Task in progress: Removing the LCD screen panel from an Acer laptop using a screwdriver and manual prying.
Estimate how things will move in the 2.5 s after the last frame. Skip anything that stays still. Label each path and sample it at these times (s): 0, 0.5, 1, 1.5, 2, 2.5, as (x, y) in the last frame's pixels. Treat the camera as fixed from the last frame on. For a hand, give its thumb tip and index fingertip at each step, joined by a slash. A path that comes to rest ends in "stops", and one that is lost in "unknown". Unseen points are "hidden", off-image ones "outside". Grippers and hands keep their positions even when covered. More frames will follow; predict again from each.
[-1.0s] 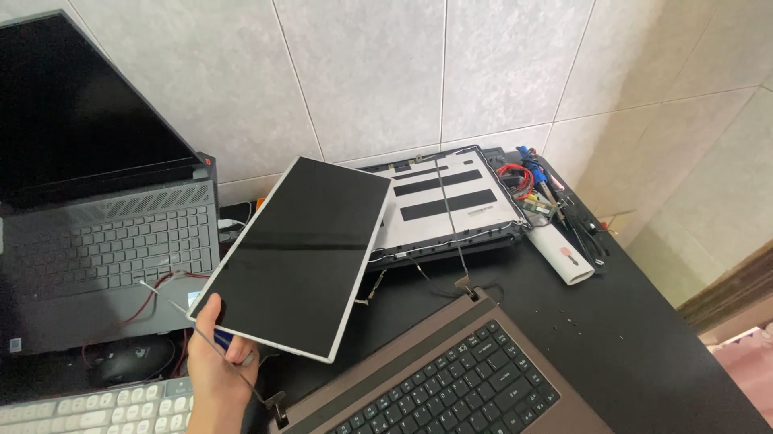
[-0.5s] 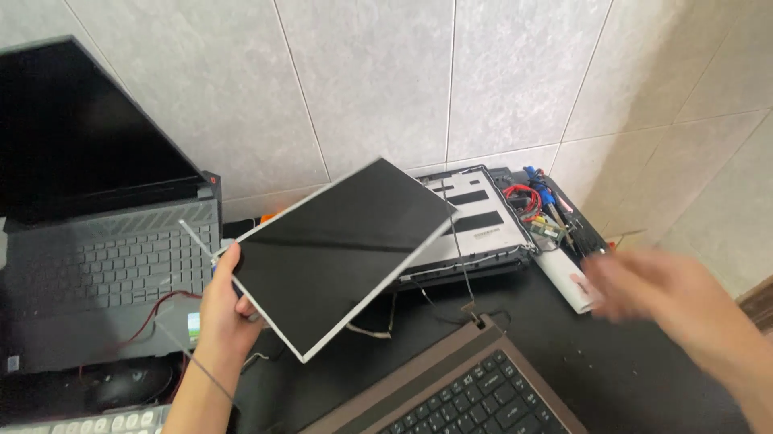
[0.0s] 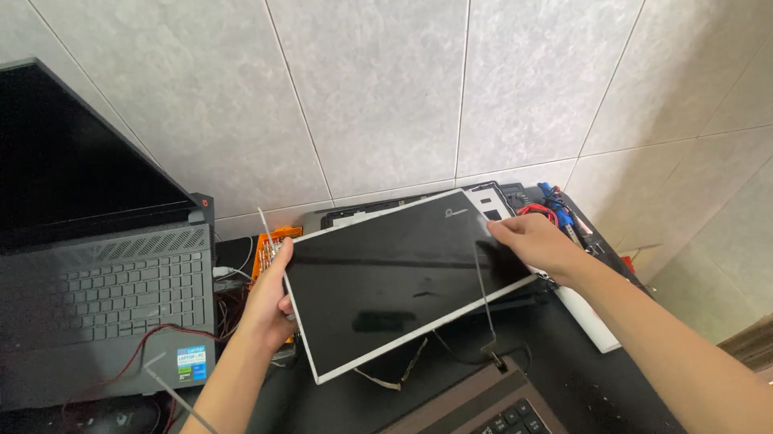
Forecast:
LCD screen panel: (405, 280) (422, 253) (425, 254) (432, 258) stops
blue-handled screwdriver: (275, 256) (286, 264) (259, 278) (111, 365) (184, 308) (402, 388)
brown laptop base with keyboard and hinge brackets: (483, 410) (483, 410) (483, 410) (483, 410) outside outside
left hand: (286, 240)/(306, 274) (305, 251)/(314, 248) (269, 253)/(291, 246) (160, 328)/(183, 320) (210, 286)/(228, 288) (437, 383)/(424, 344)
right hand: (496, 226)/(495, 230) (514, 216)/(515, 217) (512, 225)/(516, 225) (516, 284)/(510, 282) (481, 308)/(472, 323) (525, 294)/(519, 299)

